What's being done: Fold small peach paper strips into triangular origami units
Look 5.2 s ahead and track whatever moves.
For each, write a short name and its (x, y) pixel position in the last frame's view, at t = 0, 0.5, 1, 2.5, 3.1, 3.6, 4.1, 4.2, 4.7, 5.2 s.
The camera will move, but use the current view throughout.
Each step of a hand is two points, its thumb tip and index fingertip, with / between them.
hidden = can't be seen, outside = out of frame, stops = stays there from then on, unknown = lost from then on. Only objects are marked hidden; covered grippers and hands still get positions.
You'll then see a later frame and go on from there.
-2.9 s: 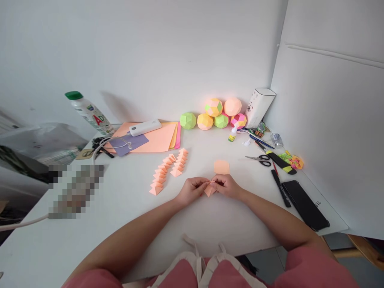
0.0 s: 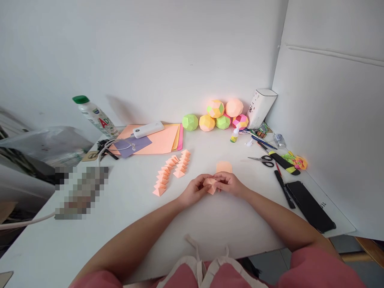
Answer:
left hand: (223, 184)/(225, 177) (222, 183)/(224, 177) (222, 183)/(224, 177) (223, 181)/(223, 177) (221, 180)/(220, 182) (223, 182)/(223, 184) (223, 182)/(222, 185) (223, 182)/(222, 185) (222, 183)/(222, 187) (221, 185)/(220, 187)
right hand: (228, 182)/(224, 177) (227, 182)/(225, 180) (226, 182)/(225, 180) (226, 184)/(223, 182) (225, 184)/(224, 185) (226, 183)/(225, 186) (226, 183)/(226, 186) (226, 184)/(226, 186) (227, 185)/(226, 187) (229, 186)/(230, 188)

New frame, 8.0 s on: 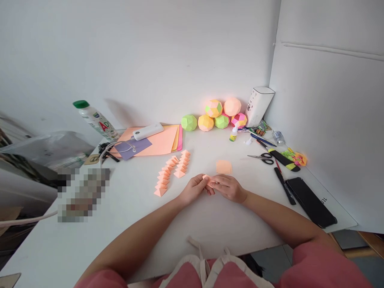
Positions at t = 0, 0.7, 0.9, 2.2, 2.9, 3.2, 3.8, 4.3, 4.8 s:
left hand: (221, 175)/(223, 183) (223, 178)/(225, 183) (223, 180)/(226, 184) (225, 182)/(225, 187) (224, 182)/(221, 186) (222, 180)/(219, 184) (218, 175)/(213, 180) (222, 182)/(220, 185) (221, 178)/(222, 182)
right hand: (228, 184)/(221, 185) (226, 183)/(223, 186) (226, 182)/(225, 184) (226, 179)/(228, 182) (227, 184)/(229, 186) (229, 182)/(231, 183) (230, 179)/(229, 179) (226, 182)/(230, 185) (226, 182)/(229, 183)

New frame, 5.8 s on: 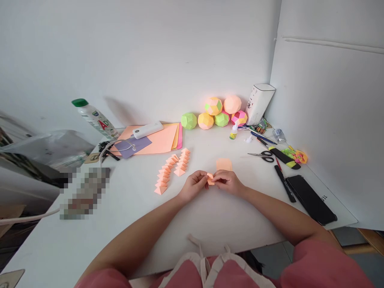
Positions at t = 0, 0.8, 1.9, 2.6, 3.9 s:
left hand: (220, 174)/(220, 176) (223, 180)/(228, 175) (225, 185)/(229, 175) stops

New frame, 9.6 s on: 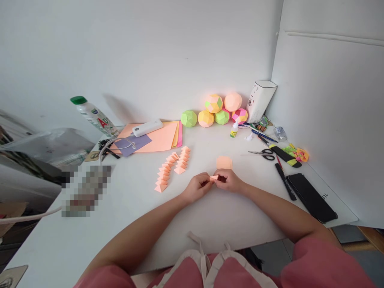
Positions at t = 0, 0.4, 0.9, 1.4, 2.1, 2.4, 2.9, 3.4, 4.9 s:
small peach origami paper: (214, 178) (214, 178) (213, 178) (211, 177) (211, 174) (212, 176) (211, 175) (203, 172) (179, 174)
left hand: (226, 180)/(223, 186) (224, 181)/(219, 186) (221, 183)/(216, 185) (219, 180)/(217, 183) (221, 176)/(222, 172) (220, 173)/(220, 175) (220, 172)/(222, 177) (235, 203)/(236, 181) (235, 207)/(236, 180)
right hand: (227, 180)/(228, 181) (228, 181)/(228, 181) (230, 181)/(232, 182) (229, 178)/(222, 173) (227, 175)/(226, 177) (228, 175)/(227, 176) (228, 173)/(227, 175) (220, 167)/(220, 170) (240, 168)/(234, 167)

